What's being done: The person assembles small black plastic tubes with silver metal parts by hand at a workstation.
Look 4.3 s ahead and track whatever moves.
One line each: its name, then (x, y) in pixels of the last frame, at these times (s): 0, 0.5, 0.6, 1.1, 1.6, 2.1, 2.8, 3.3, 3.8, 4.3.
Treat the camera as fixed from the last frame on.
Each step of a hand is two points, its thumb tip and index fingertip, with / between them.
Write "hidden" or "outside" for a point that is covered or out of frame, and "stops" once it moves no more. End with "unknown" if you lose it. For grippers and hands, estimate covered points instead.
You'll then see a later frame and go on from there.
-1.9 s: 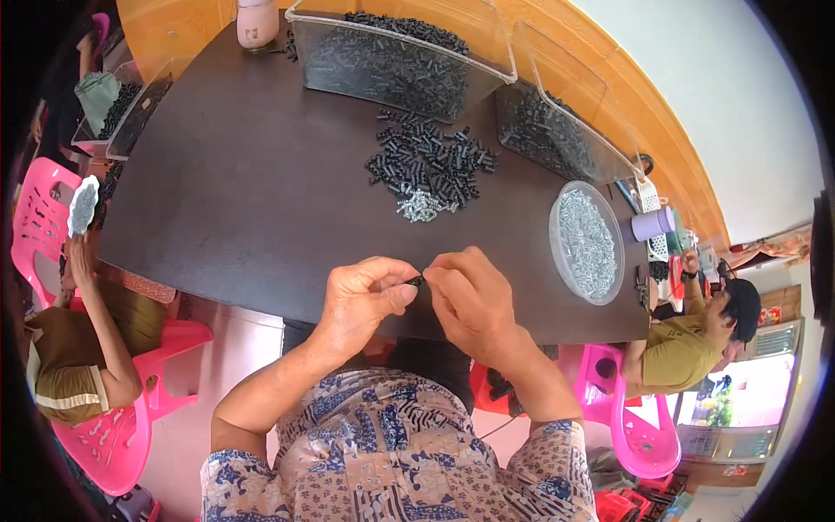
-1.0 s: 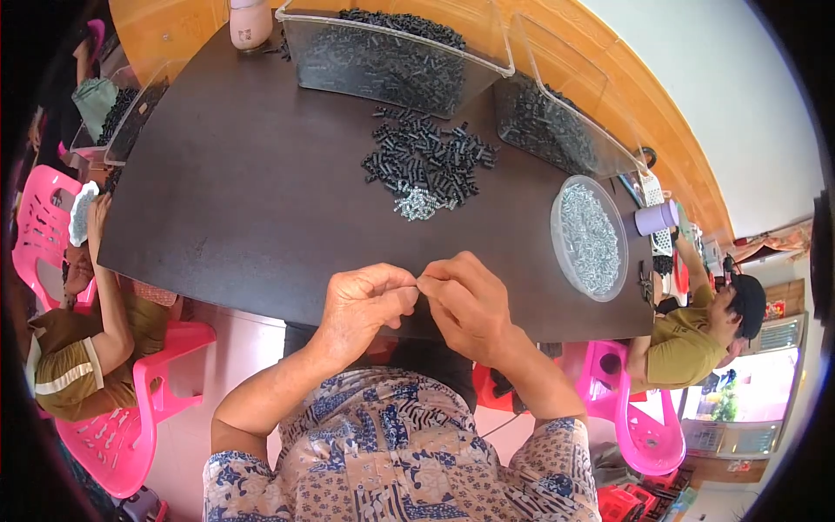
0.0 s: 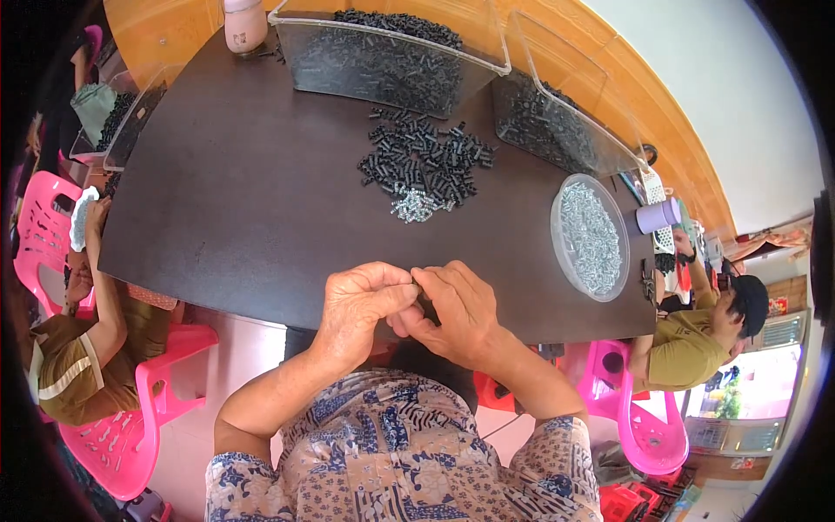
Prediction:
small black plastic tube: (419, 288) (418, 285) (417, 285) (412, 291) (407, 290) (400, 290) (405, 288) (403, 286) (408, 286) (407, 294)
left hand: (409, 283)/(416, 288) (410, 287)/(419, 282) (409, 288)/(419, 281) (405, 297)/(415, 286) (402, 300)/(408, 280) (396, 300)/(402, 284) (397, 293)/(401, 288) stops
right hand: (412, 300)/(419, 270) (428, 286)/(426, 273) (428, 285)/(425, 274) (423, 287)/(427, 277) (420, 285)/(426, 275) (414, 291)/(415, 277) (417, 286)/(414, 275) (413, 287)/(410, 275) (403, 298)/(408, 268) (401, 302)/(404, 276)

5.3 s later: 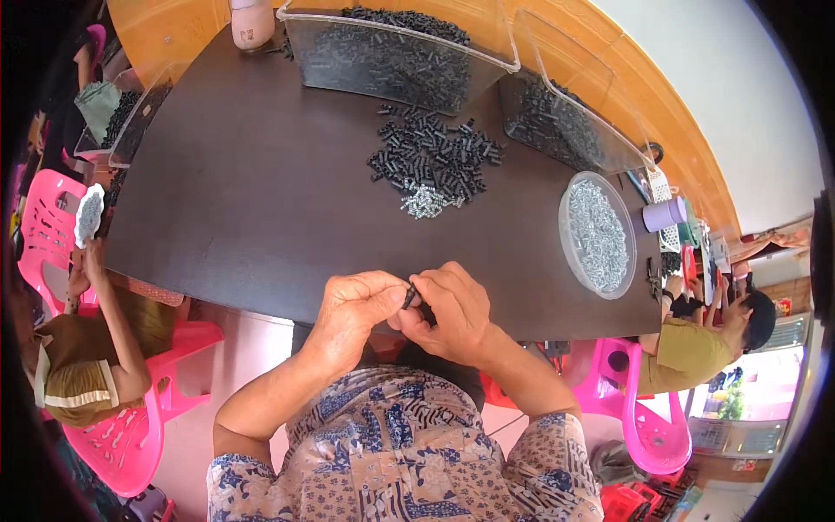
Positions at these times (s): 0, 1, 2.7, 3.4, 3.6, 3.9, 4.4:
small black plastic tube: (410, 298) (421, 284) hidden hidden hidden hidden hidden
small black plastic tube: hidden hidden (489, 168) (419, 250) (409, 258) (393, 273) (385, 265)
left hand: (401, 286)/(415, 297) (411, 273)/(422, 288) (379, 245)/(383, 241) (412, 250)/(412, 244) (403, 261)/(405, 253) (387, 272)/(392, 267) (365, 258)/(367, 253)
right hand: (407, 298)/(417, 277) (420, 287)/(430, 269) (494, 175)/(498, 169) (433, 254)/(432, 242) (423, 261)/(420, 248) (410, 273)/(403, 265) (447, 189)/(449, 183)

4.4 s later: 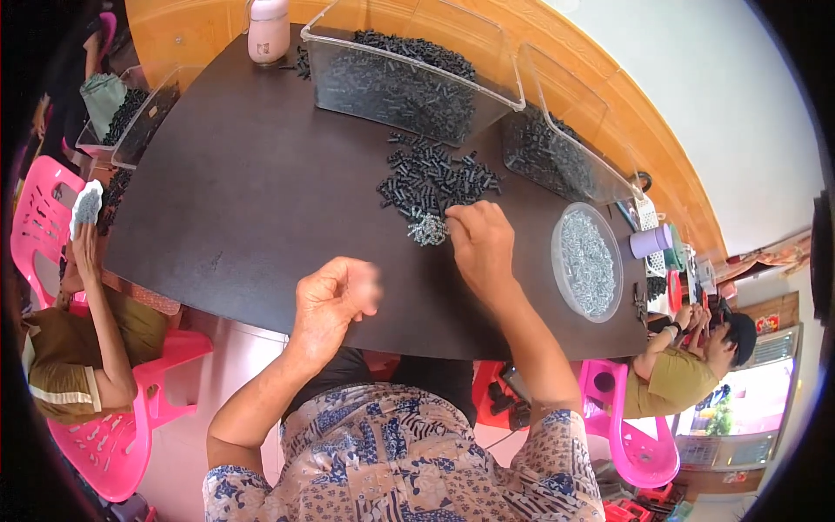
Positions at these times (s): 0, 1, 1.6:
small black plastic tube: (393, 288) (378, 274) (392, 280)
small silver metal part: hidden (405, 241) (399, 278)
right hand: (450, 218)/(453, 212) (417, 240)/(417, 236) (410, 277)/(410, 271)

